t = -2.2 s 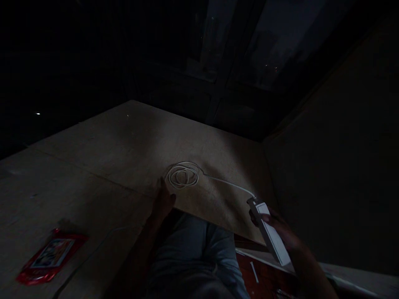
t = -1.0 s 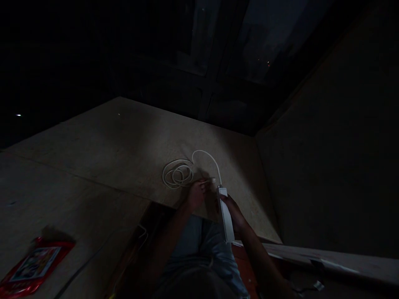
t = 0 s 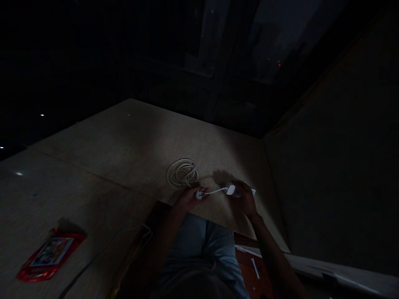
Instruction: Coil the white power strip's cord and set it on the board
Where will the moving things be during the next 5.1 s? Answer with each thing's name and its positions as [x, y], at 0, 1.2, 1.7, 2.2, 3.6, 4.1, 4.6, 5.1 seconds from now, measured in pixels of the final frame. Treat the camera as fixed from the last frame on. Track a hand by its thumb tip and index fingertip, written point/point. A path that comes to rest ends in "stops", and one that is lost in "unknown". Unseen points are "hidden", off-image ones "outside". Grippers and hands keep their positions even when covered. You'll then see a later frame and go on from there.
white power strip with cord: [239, 191] [264, 181] [246, 178] [241, 174] [242, 176] [246, 176] [243, 176] [242, 176]
right hand: [231, 195]/[230, 182] [258, 178]/[262, 174] unknown

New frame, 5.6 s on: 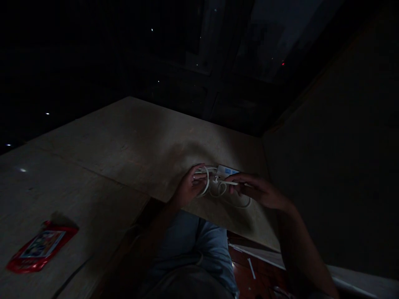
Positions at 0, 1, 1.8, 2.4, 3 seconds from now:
left hand: [209, 182]/[206, 167] [214, 180]/[212, 182] [198, 178]/[195, 179] [200, 183]/[199, 179] [196, 167]/[198, 174]
right hand: [236, 187]/[224, 182] [214, 190]/[207, 187] [209, 202]/[205, 202] [212, 196]/[207, 189] [203, 198]/[198, 189]

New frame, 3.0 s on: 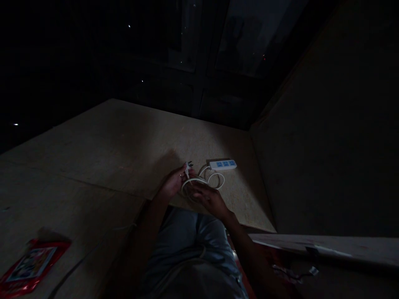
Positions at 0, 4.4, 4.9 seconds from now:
white power strip with cord: [223, 164] [222, 182] [221, 185]
left hand: [188, 165]/[191, 171] [144, 198]/[145, 202] [133, 196]/[138, 200]
right hand: [197, 193]/[192, 186] [211, 158]/[210, 157] [207, 164]/[205, 155]

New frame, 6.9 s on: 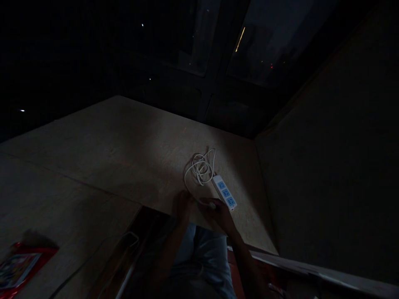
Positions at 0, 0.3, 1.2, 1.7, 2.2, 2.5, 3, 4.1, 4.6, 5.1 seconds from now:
left hand: [194, 194]/[190, 191] [203, 179]/[195, 170] [184, 181]/[185, 176] [174, 183]/[173, 178] [155, 181]/[159, 173] [167, 182]/[168, 174] [176, 188]/[176, 184] [171, 184]/[167, 181] unknown
right hand: [207, 208]/[204, 200] [218, 211]/[217, 197] [270, 170]/[267, 170] [296, 164]/[299, 160] [300, 165]/[302, 160] [284, 164]/[286, 158] [202, 190]/[195, 177] [188, 196]/[177, 192] [206, 191]/[194, 188] [205, 190]/[197, 180]

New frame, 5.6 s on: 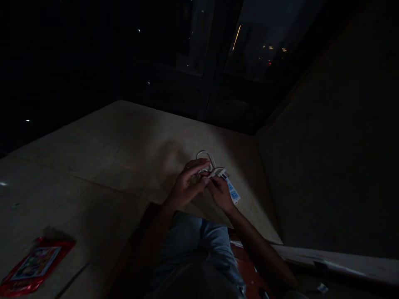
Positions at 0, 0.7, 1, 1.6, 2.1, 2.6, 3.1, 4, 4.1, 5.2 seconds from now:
white power strip with cord: [230, 189] [229, 182] [230, 183] [230, 179] [223, 180] [218, 181] [217, 179] [215, 180] [217, 181] [253, 173]
left hand: [206, 178]/[208, 165] [210, 167]/[207, 169] [198, 168]/[197, 164] unknown
right hand: [204, 180]/[200, 182] [249, 198]/[231, 184] [297, 176]/[286, 161] [351, 160]/[348, 151] [322, 154]/[318, 146] [302, 144]/[298, 142] [240, 141]/[235, 142] unknown

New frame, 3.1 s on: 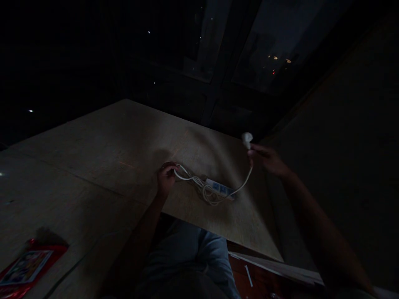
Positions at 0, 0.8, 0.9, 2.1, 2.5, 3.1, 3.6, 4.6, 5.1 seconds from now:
white power strip with cord: [220, 189] [218, 189] [218, 190] [256, 184] [234, 204] [209, 208] [210, 203] [220, 201] [220, 185]
left hand: [177, 170]/[178, 171] [173, 176]/[169, 166] [170, 179]/[165, 168] unknown

